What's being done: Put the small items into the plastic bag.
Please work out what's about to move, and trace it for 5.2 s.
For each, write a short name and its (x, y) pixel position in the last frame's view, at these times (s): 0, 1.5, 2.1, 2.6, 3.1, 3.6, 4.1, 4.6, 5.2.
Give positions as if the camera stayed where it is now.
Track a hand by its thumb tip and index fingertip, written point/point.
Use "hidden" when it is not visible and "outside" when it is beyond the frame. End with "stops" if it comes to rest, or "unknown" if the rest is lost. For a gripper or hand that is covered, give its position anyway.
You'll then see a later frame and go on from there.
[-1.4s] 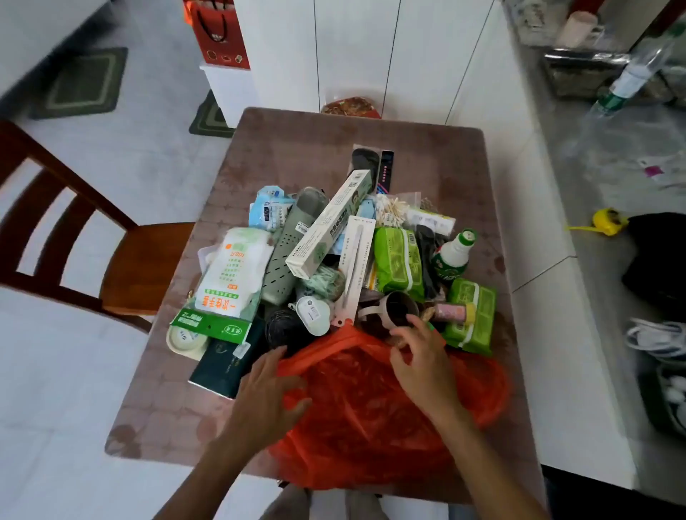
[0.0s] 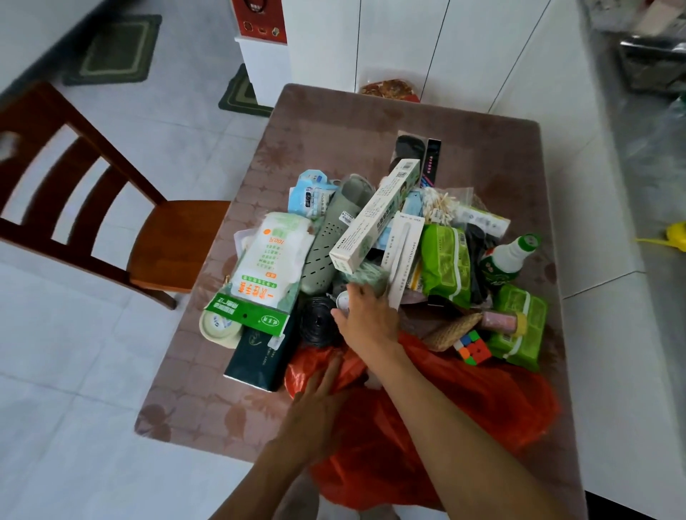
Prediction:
red plastic bag: (413, 423) (409, 420) (410, 409) (408, 411) (395, 425) (401, 428) (403, 420) (394, 419) (415, 403)
small white cup: (346, 302) (342, 408) (342, 408) (342, 408) hidden hidden hidden hidden hidden
black roll with pink label: (318, 322) (331, 325) (404, 451) (353, 395) (352, 401) (379, 407) stops
tan scouring pad: (452, 331) (452, 331) (452, 331) (452, 331) (455, 329) (408, 396) (435, 375) stops
Rubik's cube: (472, 347) (472, 347) (472, 347) (472, 347) (472, 347) (472, 347) (472, 347) (485, 345) (421, 341)
left hand: (342, 414)/(364, 378) (344, 343)/(326, 296) outside/(353, 458) (338, 467)/(353, 434) (341, 467)/(365, 419) (390, 350)/(401, 334) (369, 366)/(398, 353) (360, 411)/(377, 397) (365, 343)/(373, 332)
right hand: (338, 308)/(353, 283) (418, 437)/(419, 441) (391, 450)/(404, 420) (350, 400)/(368, 383) (463, 349)/(452, 324) (416, 417)/(406, 383) (488, 340)/(491, 334) (466, 347)/(494, 330) (408, 355)/(425, 333)

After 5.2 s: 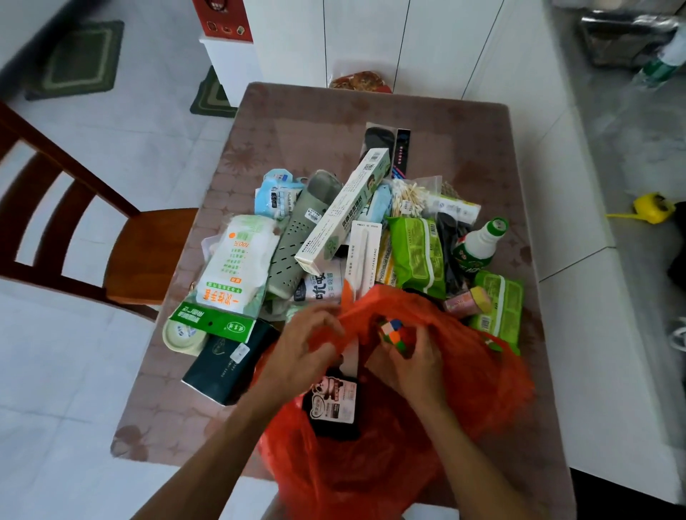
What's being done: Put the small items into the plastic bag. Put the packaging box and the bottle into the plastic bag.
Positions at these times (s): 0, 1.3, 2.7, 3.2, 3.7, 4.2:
red plastic bag: (386, 402) (390, 405) (396, 403) (411, 400) (407, 403) (408, 389)
Rubik's cube: (396, 336) (416, 332) hidden hidden hidden hidden
pale green cord bundle: (297, 312) (391, 407) (380, 403) stops
green wipes pack: (497, 311) (497, 311) (500, 297) (605, 276) (467, 375) (452, 393)
left hand: (334, 344)/(342, 332) (377, 450)/(381, 386) (345, 392)/(348, 366) (375, 364)/(374, 328) (352, 363)/(369, 339) (355, 367)/(370, 356)
right hand: (385, 351)/(401, 327) (497, 342)/(495, 324) (466, 307)/(502, 297) (546, 305)/(631, 272) (444, 388)/(482, 353) (414, 266)/(439, 241)

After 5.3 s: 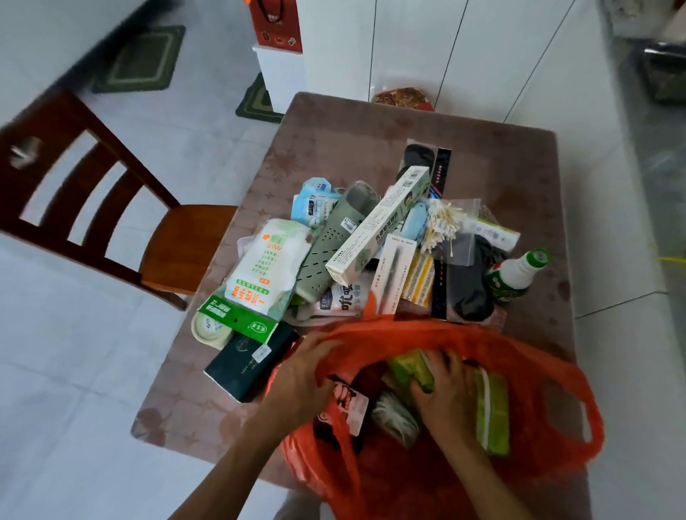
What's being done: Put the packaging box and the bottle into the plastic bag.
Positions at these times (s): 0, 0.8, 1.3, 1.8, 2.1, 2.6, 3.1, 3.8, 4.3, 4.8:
red plastic bag: (423, 418) (410, 424) (419, 429) (423, 425) (395, 418) (395, 418) (408, 415) (414, 415) stops
pale green cord bundle: (394, 418) (394, 418) (394, 418) (394, 418) (394, 418) (394, 418) hidden hidden (394, 409) (360, 383)
green wipes pack: (413, 372) (412, 391) stops
white and green disposable glove pack: (263, 278) (336, 261) (492, 382) (442, 362) (426, 358) (412, 359) stops
dark green box: (251, 361) (251, 361) (251, 361) (251, 361) (261, 344) (245, 354) (444, 466) (475, 471) (456, 493) (395, 438)
left hand: (333, 381)/(349, 342) (297, 329)/(305, 308) (331, 369)/(329, 321) (320, 380)/(342, 323) (266, 361)/(242, 333) (246, 390)/(212, 352) (416, 513)/(414, 437) (437, 494)/(453, 420) (408, 439)/(394, 387) (365, 421)/(357, 394)
right hand: (407, 390)/(420, 353) (427, 395)/(437, 352) (467, 407)/(494, 345) (385, 351)/(383, 325) (392, 373)/(396, 351) (469, 449)/(468, 434) (515, 514)/(511, 513) (512, 513)/(493, 444) outside/(459, 468) (417, 500)/(394, 422)

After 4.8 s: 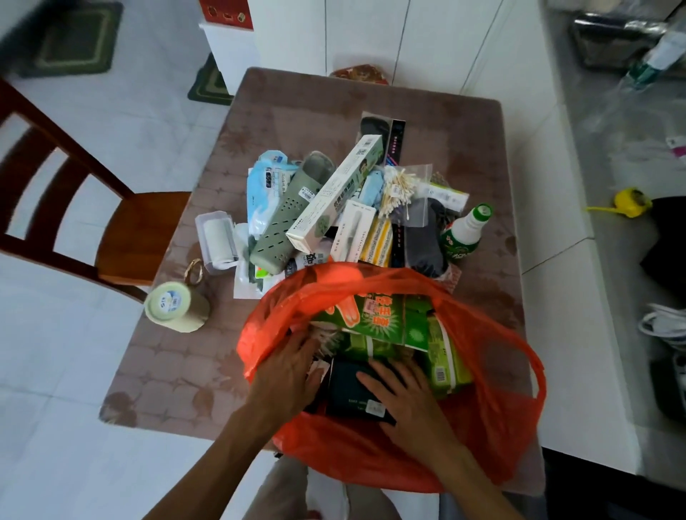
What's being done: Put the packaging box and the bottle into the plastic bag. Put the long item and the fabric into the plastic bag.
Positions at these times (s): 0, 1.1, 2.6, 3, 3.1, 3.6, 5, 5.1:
red plastic bag: (391, 375) (391, 375) (375, 371) (374, 372) (379, 362) (385, 364) (399, 358) (403, 354)
pale green cord bundle: (326, 341) (309, 332) hidden hidden hidden hidden hidden hidden
cream cup with gold ring handle: (177, 306) (170, 298) (476, 416) (461, 392) (471, 389) hidden (464, 384) (464, 384)
flat white box with orange mark: (353, 232) (353, 232) (353, 232) (353, 232) (353, 232) (350, 228) (369, 346) (358, 339)
left hand: (330, 371)/(322, 350) (190, 320)/(163, 292) (483, 430)/(483, 394) (458, 410)/(480, 369) (449, 373)/(466, 343) (307, 332)/(312, 295) (281, 331)/(297, 282) (277, 327)/(290, 280)
right hand: (384, 439)/(360, 374) (429, 366)/(429, 339) (574, 319)/(550, 325) (583, 339)/(582, 325) (584, 337)/(612, 304) (353, 234)/(372, 219) (372, 390)/(364, 373) (365, 350)/(358, 345)

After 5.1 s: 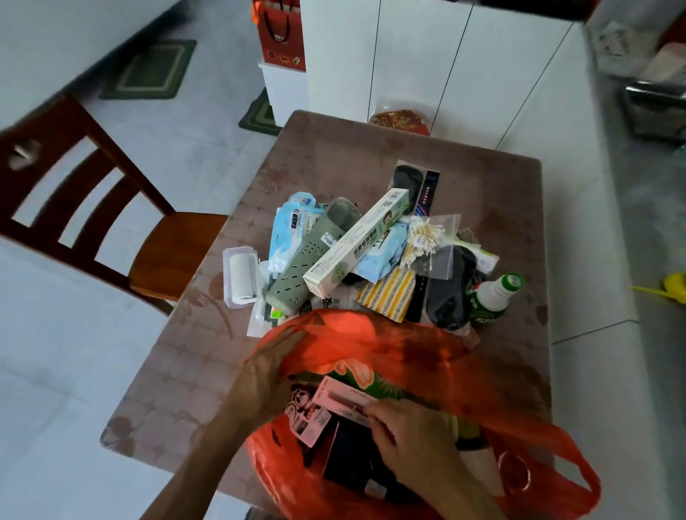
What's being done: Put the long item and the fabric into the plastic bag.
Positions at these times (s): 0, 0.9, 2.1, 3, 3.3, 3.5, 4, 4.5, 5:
red plastic bag: (413, 423) (362, 415) (381, 401) (385, 424) (378, 425) (377, 431) (377, 430) (382, 438) (388, 427)
flat white box with orange mark: (364, 407) (400, 425) stops
yellow striped sponge cloth: (388, 294) (383, 286) (334, 395) stops
long white and green box: (357, 241) (357, 241) (362, 233) (346, 412) (405, 379) (376, 391) (394, 359) stops
left hand: (283, 378)/(303, 331) (292, 356)/(317, 321) (341, 279)/(335, 271) (304, 366)/(314, 332) (288, 355)/(313, 315) (295, 351)/(313, 306) (319, 374)/(335, 343) (308, 363)/(322, 350) (380, 399)/(410, 339)
right hand: (370, 421)/(363, 414) (391, 292)/(400, 296) (382, 417)/(378, 401) (380, 442)/(373, 384) (379, 394)/(383, 349) (337, 389)/(338, 354) (516, 424)/(544, 417) (605, 430)/(597, 427) (586, 414)/(621, 381)

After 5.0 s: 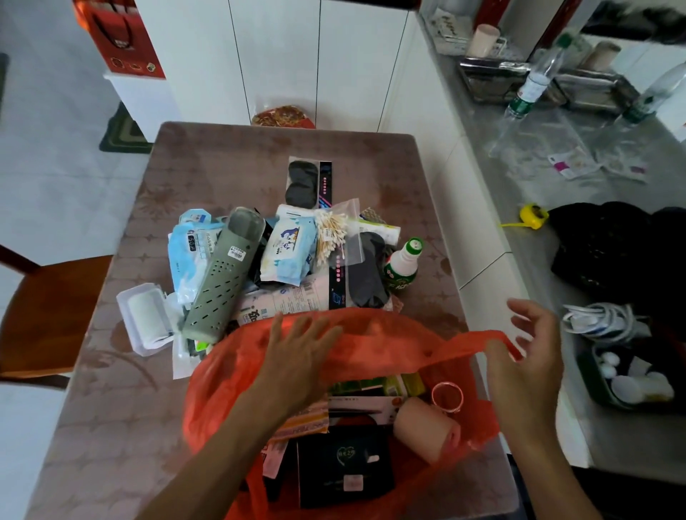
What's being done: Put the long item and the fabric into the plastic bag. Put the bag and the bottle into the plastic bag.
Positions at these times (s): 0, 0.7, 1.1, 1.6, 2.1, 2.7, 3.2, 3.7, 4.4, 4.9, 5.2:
red plastic bag: (343, 413) (342, 410) (337, 411) (339, 416) (339, 416) (336, 406) (333, 412) (334, 421) (310, 428) (312, 404) (317, 396)
cream cup with gold ring handle: (427, 430) (427, 430) (427, 430) (427, 430) (427, 430) (427, 430) (427, 430) (421, 434) (426, 426) (364, 318) (359, 318)
packet of black socks: (360, 270) (385, 244) (343, 401) (314, 405) stops
grey-green perforated holder: (224, 276) (224, 276) (224, 276) (229, 263) (324, 285) (333, 455) (313, 423) (299, 436) stops
left hand: (330, 389)/(342, 325) (282, 370)/(301, 364) (284, 347)/(298, 330) (240, 325)/(204, 306) (332, 404)/(286, 337) (265, 427)/(254, 448) (295, 465)/(306, 393) (411, 433)/(409, 414) (439, 437)/(416, 380) (360, 327)/(348, 306) (358, 330)/(343, 344)
right hand: (488, 337)/(503, 303) (406, 281)/(414, 280) (378, 394)/(375, 375) (362, 369)/(359, 347) (317, 327)/(361, 278) (387, 487)/(343, 411) (429, 382)/(446, 354) (498, 339)/(499, 371) (472, 331)/(472, 369) (447, 332)/(427, 355) (443, 329)/(432, 353)

